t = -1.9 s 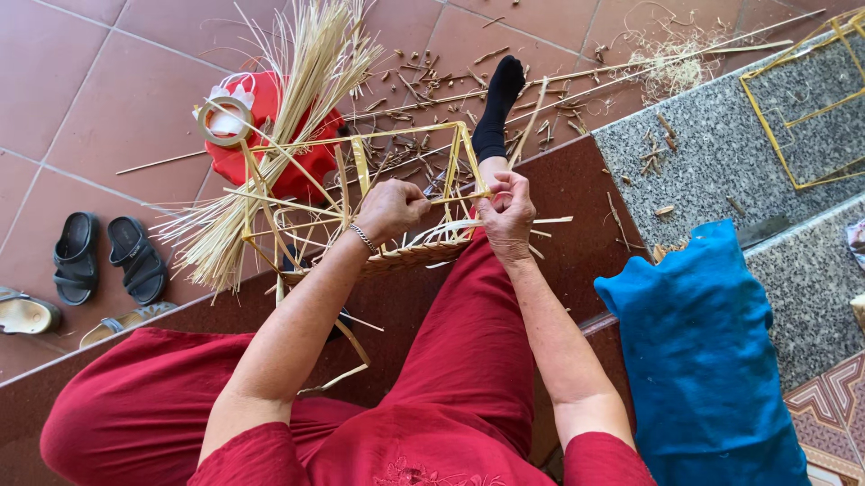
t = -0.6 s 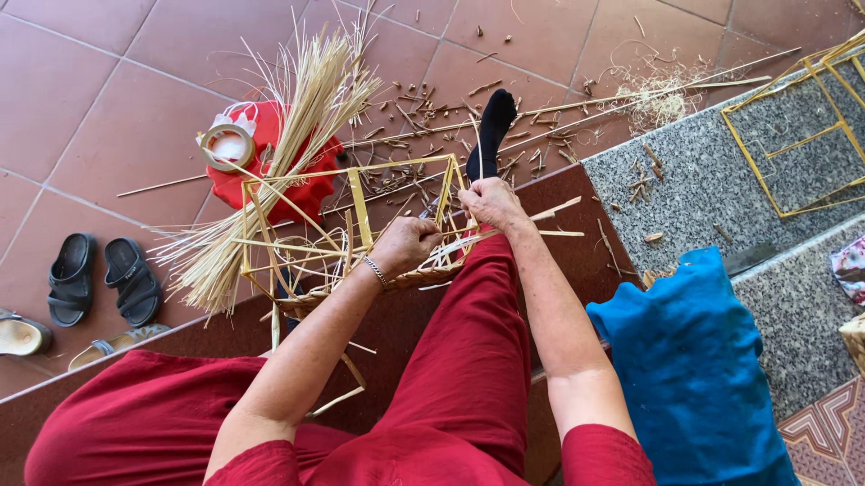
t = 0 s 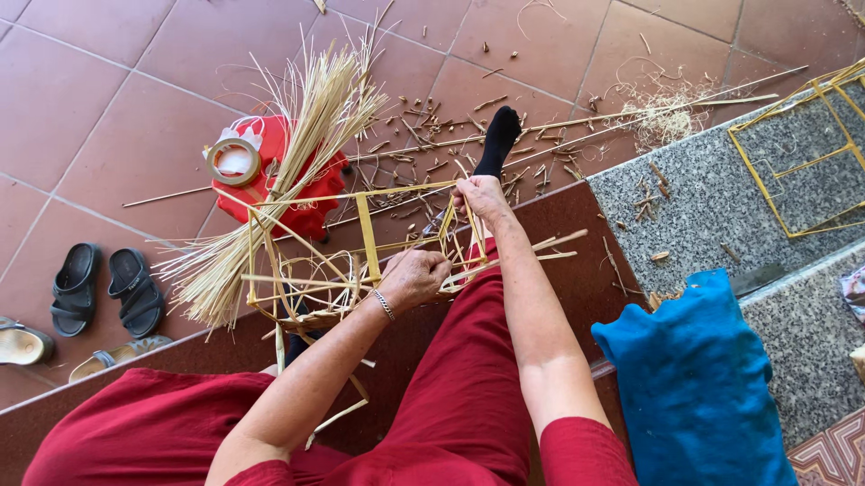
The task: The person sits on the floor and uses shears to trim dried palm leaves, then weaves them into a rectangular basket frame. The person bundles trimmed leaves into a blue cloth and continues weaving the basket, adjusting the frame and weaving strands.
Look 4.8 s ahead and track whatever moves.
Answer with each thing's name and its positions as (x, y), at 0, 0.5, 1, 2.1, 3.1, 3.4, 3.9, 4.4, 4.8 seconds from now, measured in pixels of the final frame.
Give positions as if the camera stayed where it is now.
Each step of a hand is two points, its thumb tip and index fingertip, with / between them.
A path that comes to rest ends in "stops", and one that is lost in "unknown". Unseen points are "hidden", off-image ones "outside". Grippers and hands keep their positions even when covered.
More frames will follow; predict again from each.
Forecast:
left hand: (450, 262)/(445, 270) (447, 260)/(440, 262) (446, 256)/(436, 257) (373, 228)/(369, 229) (370, 199)/(351, 198) (368, 194)/(361, 200) (367, 191)/(374, 197) (374, 191)/(365, 204) (383, 219)/(378, 227)
right hand: (457, 181)/(457, 195) (463, 216)/(460, 231) (481, 247)/(468, 255) (405, 255)/(404, 247) (370, 261)/(378, 261) (370, 265)/(382, 265) (369, 264)/(378, 268) (373, 260)/(378, 255) (368, 262)/(382, 261)

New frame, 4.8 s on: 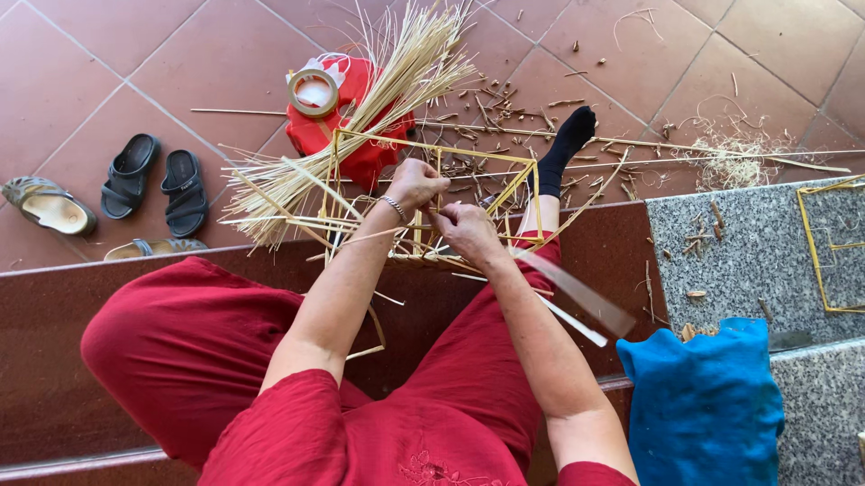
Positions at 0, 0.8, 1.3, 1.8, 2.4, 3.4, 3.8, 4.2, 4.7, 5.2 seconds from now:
partly woven yellow wire basket frame: (430, 205) (427, 200) (426, 198) (425, 201) (423, 197) (420, 214) (418, 219) (424, 177) (434, 193) (498, 178)
left hand: (446, 183)/(438, 190) (434, 237)/(430, 220) (437, 219)/(448, 219) (429, 218)/(444, 225) (433, 221)/(439, 224) (439, 192)/(424, 183) (438, 175)/(439, 184) (439, 131)/(441, 130) (425, 105)/(406, 129) (416, 118)/(414, 147)
right hand: (428, 214)/(438, 219) (457, 222)/(457, 211) (455, 219)/(458, 212) (457, 220)/(457, 214) (451, 222)/(448, 214) (455, 245)/(469, 245) (495, 251)/(500, 246) (497, 264)/(498, 233) (592, 297)/(577, 268) (665, 268)/(631, 246)

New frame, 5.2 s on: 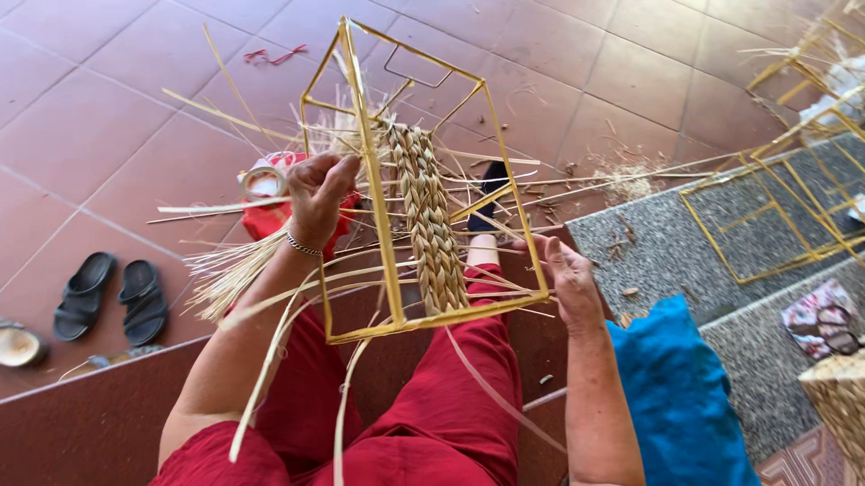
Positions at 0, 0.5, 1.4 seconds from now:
partly woven yellow wire basket frame: (419, 196) (508, 158) (458, 176)
left hand: (350, 160)/(352, 183) (395, 149)/(406, 142) (352, 186)/(362, 182)
right hand: (554, 238)/(531, 233) (600, 235)/(605, 213) (532, 239)/(533, 221)

